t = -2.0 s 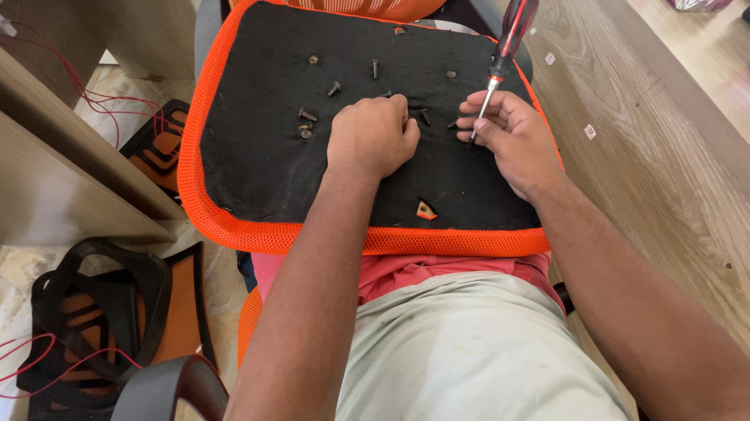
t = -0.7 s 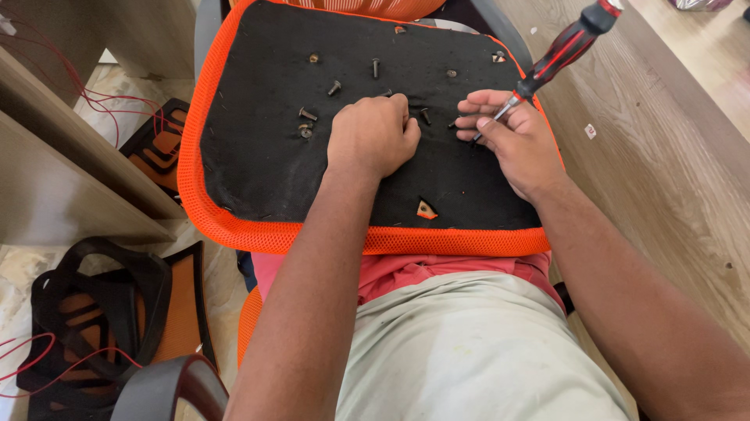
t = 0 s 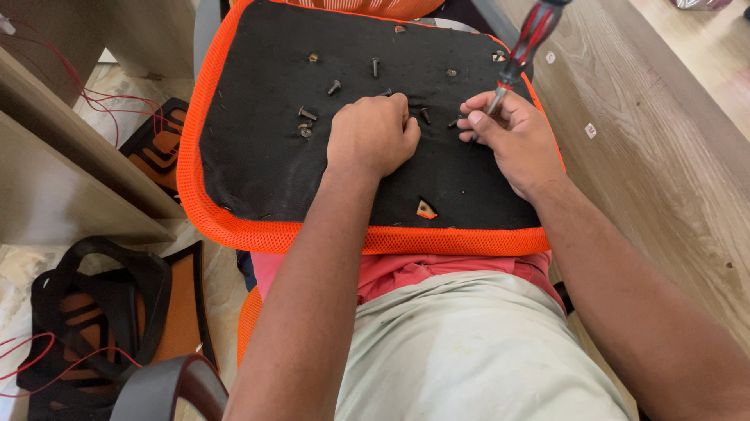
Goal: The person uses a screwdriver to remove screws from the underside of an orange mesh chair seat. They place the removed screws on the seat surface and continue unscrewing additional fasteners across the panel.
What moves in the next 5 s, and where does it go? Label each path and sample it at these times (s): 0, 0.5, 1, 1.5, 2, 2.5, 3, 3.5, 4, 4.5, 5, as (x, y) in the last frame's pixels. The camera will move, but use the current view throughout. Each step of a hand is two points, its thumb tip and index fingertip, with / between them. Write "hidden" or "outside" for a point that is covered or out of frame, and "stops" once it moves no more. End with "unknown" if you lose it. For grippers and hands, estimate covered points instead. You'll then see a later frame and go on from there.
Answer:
red and black screwdriver: (513, 68) (513, 68) (514, 67) (500, 61) (505, 61) (504, 60) (511, 63) (503, 64) (494, 66) (496, 63) (510, 62)
right hand: (475, 115)/(469, 107) (474, 119)/(468, 108) (481, 109)/(468, 101) (480, 117)/(468, 103) (478, 118)/(472, 105) (474, 118)/(472, 100) (483, 116)/(476, 106) (479, 116)/(475, 107) (475, 119)/(474, 113) (478, 119)/(475, 106) (479, 119)/(486, 104)

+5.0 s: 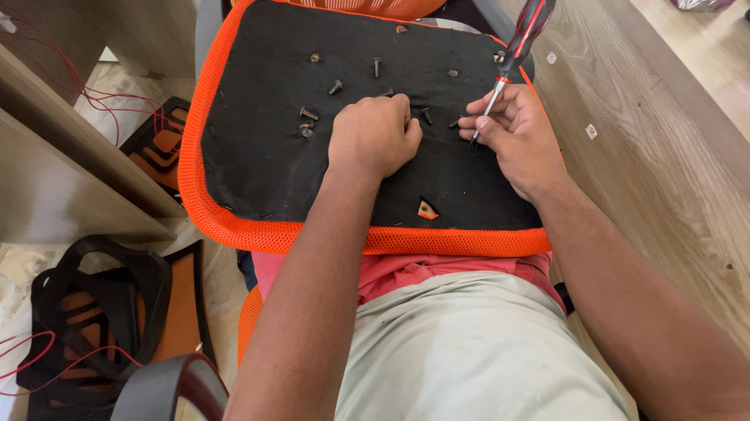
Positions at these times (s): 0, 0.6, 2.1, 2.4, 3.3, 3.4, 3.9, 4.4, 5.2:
red and black screwdriver: (511, 63) (528, 73) (492, 65) (506, 65) (503, 64) (505, 67) (513, 68) (505, 68) (505, 64)
right hand: (480, 120)/(487, 105) (481, 120)/(474, 103) (474, 121)/(470, 111) (478, 118)/(474, 108) (481, 113)/(480, 105) (478, 113)/(483, 109) (482, 118)/(478, 110) (474, 122)/(477, 115) (482, 118)/(476, 107)

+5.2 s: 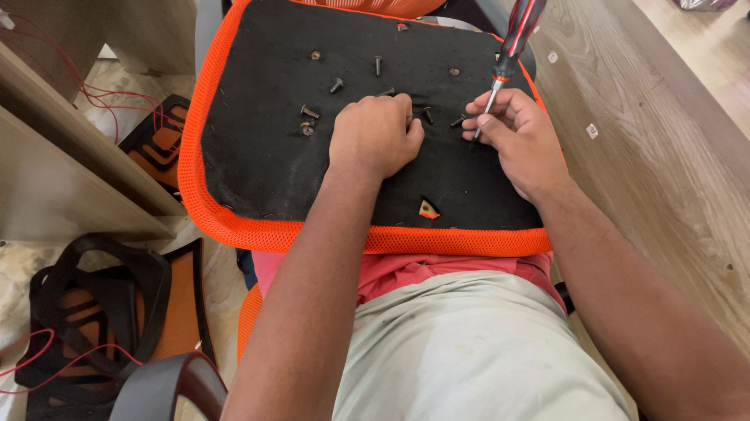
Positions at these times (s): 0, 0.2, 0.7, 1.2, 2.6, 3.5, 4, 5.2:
red and black screwdriver: (506, 63) (506, 62) (518, 66) (508, 65) (516, 65) (493, 67) (486, 65) (400, 107)
left hand: (414, 121)/(400, 129) (414, 121)/(400, 128) (415, 122)/(401, 130) (414, 123)/(401, 131) (414, 123)/(400, 132) (415, 123)/(400, 129) (416, 125)/(400, 134) (382, 141)/(368, 124)
right hand: (482, 117)/(477, 106) (482, 116)/(480, 103) (478, 112)/(483, 109) (481, 117)/(473, 106) (479, 118)/(482, 110) (476, 117)/(475, 111) (476, 120)/(473, 109) (419, 131)/(432, 125)

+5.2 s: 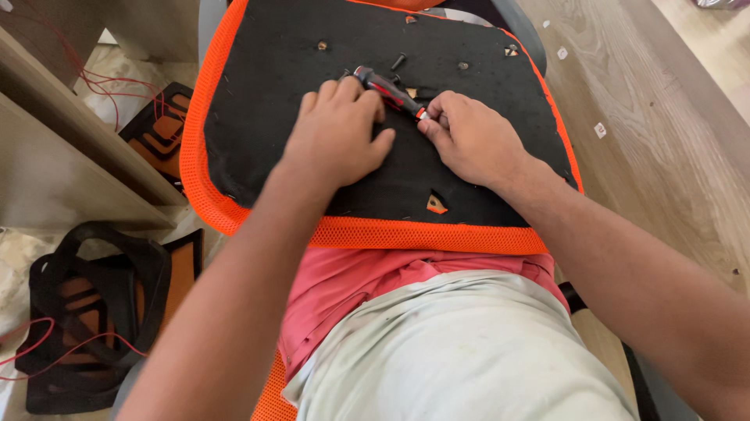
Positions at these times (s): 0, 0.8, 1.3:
red and black screwdriver: (405, 103) (368, 54) (340, 44)
left hand: (387, 136)/(372, 120) (318, 130)/(313, 123) (316, 127)/(306, 119)
right hand: (424, 127)/(437, 121) (367, 82)/(358, 93) (323, 74)/(321, 69)

